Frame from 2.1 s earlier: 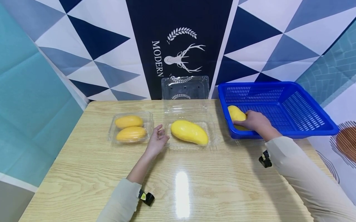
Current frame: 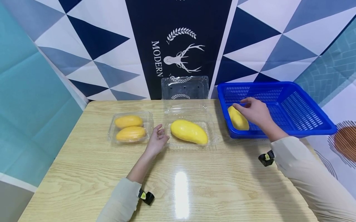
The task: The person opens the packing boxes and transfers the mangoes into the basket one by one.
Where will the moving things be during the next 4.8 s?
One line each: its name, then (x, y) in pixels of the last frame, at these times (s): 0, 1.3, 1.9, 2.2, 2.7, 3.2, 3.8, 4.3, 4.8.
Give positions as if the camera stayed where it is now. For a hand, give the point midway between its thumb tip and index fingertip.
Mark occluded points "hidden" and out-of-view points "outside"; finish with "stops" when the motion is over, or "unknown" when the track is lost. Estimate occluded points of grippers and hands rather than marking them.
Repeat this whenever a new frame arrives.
right hand: (243, 104) (229, 104) (222, 105) (219, 106) (215, 107) (209, 109) (202, 113) (198, 117) (194, 121)

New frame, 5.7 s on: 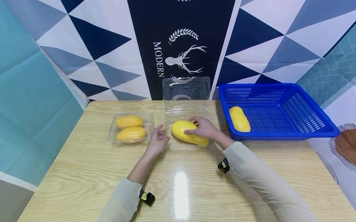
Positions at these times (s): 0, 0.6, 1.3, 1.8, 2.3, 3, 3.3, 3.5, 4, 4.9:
large yellow mango: (190, 133) (189, 134) (185, 134) (187, 131) (188, 127) (190, 126) (192, 125) (193, 123) (194, 118) (202, 112)
right hand: (192, 126) (190, 128) (185, 131) (189, 126) (190, 123) (192, 121) (194, 119) (195, 117) (196, 112) (206, 105)

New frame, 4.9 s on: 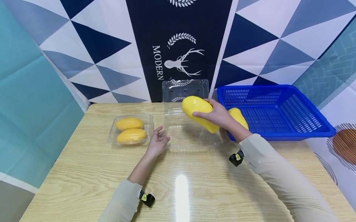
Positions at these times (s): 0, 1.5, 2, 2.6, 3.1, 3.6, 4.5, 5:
large yellow mango: (201, 113) (215, 109) (221, 108) (229, 107) (234, 107) (238, 107) (246, 107) (250, 108)
right hand: (205, 106) (221, 101) (228, 99) (236, 98) (242, 98) (247, 98) (255, 100) (259, 101)

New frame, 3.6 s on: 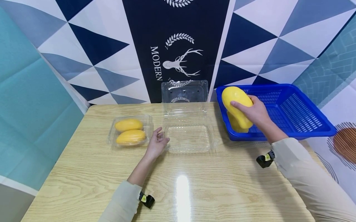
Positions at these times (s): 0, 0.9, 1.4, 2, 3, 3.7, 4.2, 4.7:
large yellow mango: (238, 107) (245, 107) (250, 108) (254, 110) (255, 112) (255, 114) stops
right hand: (246, 98) (254, 99) (259, 101) (262, 103) (263, 106) (262, 109) (261, 111) (263, 112)

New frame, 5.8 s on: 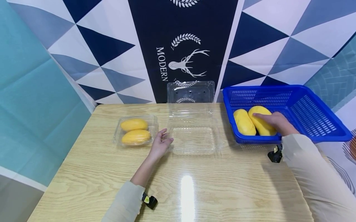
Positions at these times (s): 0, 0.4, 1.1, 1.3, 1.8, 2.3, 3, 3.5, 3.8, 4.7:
left hand: (175, 134) (176, 134) (175, 134) (176, 134) (174, 135) (173, 137) (169, 142) (163, 144) (153, 144) (121, 140)
right hand: (268, 119) (268, 119) (268, 119) (270, 119) (276, 115) (280, 111) (276, 106) (264, 105) (253, 105) (239, 104)

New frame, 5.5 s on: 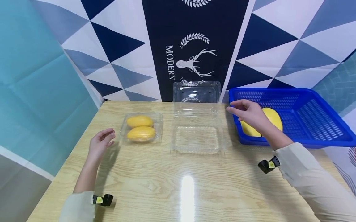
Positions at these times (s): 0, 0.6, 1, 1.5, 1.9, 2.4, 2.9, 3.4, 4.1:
right hand: (235, 106) (224, 107) (210, 110) (190, 114) (175, 119) (159, 123) (148, 128) (142, 132) (142, 132)

